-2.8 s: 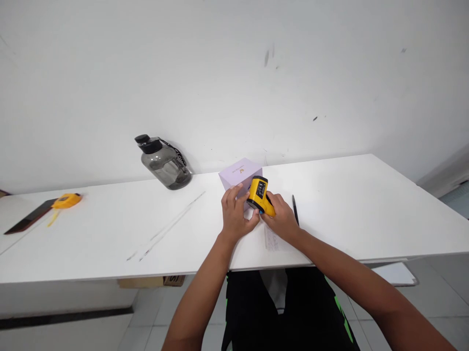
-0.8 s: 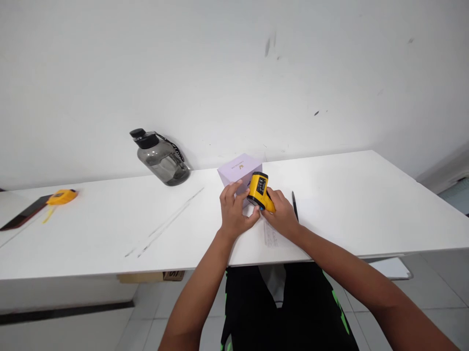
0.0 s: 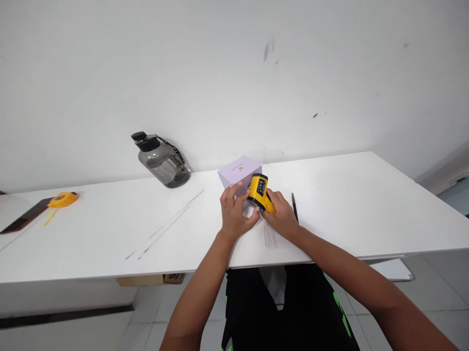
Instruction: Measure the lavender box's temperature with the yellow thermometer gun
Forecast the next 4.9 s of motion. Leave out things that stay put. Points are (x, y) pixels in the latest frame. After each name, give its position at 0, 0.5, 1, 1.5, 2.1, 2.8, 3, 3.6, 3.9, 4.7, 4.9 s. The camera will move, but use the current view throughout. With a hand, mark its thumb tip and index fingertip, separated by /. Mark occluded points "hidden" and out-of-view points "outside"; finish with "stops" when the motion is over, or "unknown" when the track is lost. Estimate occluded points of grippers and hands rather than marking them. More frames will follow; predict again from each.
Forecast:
left hand: (256, 206)/(250, 193) (257, 206)/(251, 193) (256, 205)/(251, 193) (256, 206)/(250, 192) (257, 205)/(250, 192) (257, 205)/(251, 192) (256, 205)/(251, 192) (256, 205)/(250, 191) (255, 205)/(250, 191) (256, 205)/(250, 190) (250, 201)/(232, 185)
right hand: (263, 207)/(263, 190) (263, 207)/(263, 190) (263, 206)/(263, 190) (263, 207)/(263, 190) (263, 207)/(263, 191) (261, 207)/(263, 192) (261, 208)/(263, 191) (260, 208)/(266, 188) (259, 209)/(270, 186) (260, 210)/(271, 185) (261, 206)/(275, 183)

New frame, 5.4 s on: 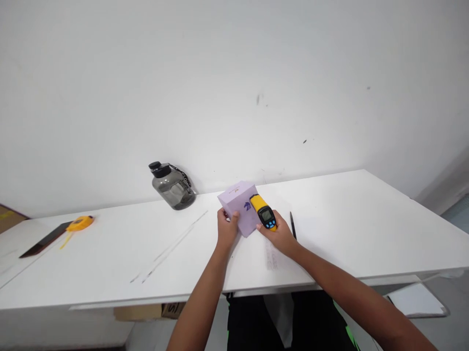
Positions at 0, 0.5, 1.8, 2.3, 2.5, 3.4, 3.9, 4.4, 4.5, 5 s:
right hand: (257, 225)/(263, 219) (254, 229)/(258, 227) (253, 235)/(258, 231) (253, 235)/(259, 232) (253, 234)/(259, 233) (254, 233)/(260, 232) (254, 232)/(261, 233) (254, 232)/(259, 232) (254, 233)/(259, 232) (257, 225)/(262, 223)

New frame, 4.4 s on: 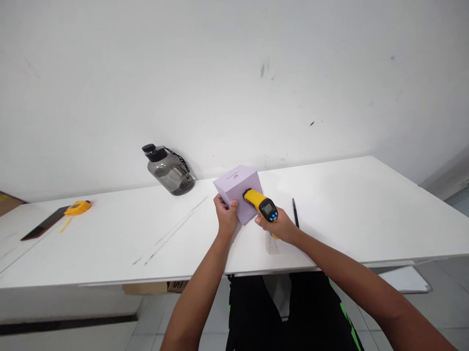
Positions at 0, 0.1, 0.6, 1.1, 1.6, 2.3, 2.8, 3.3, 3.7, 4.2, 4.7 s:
yellow thermometer gun: (262, 206) (262, 206) (268, 199) (272, 195) (273, 197) (269, 199) (267, 201) stops
lavender box: (239, 192) (238, 192) (235, 191) (230, 189) (227, 189) (228, 191) (234, 190) (239, 187) stops
left hand: (234, 200)/(225, 194) (234, 200)/(225, 194) (239, 197)/(222, 194) (233, 197)/(215, 194) (233, 196)/(209, 192) (229, 195)/(215, 194) (239, 200)/(217, 192) (246, 204)/(221, 191) stops
right hand: (255, 219)/(260, 218) (255, 219)/(260, 218) (258, 212)/(263, 209) (262, 207)/(266, 206) (262, 206)/(266, 205) (260, 209)/(264, 210) (258, 213)/(262, 215) (260, 216)/(259, 212) (264, 215)/(262, 213) stops

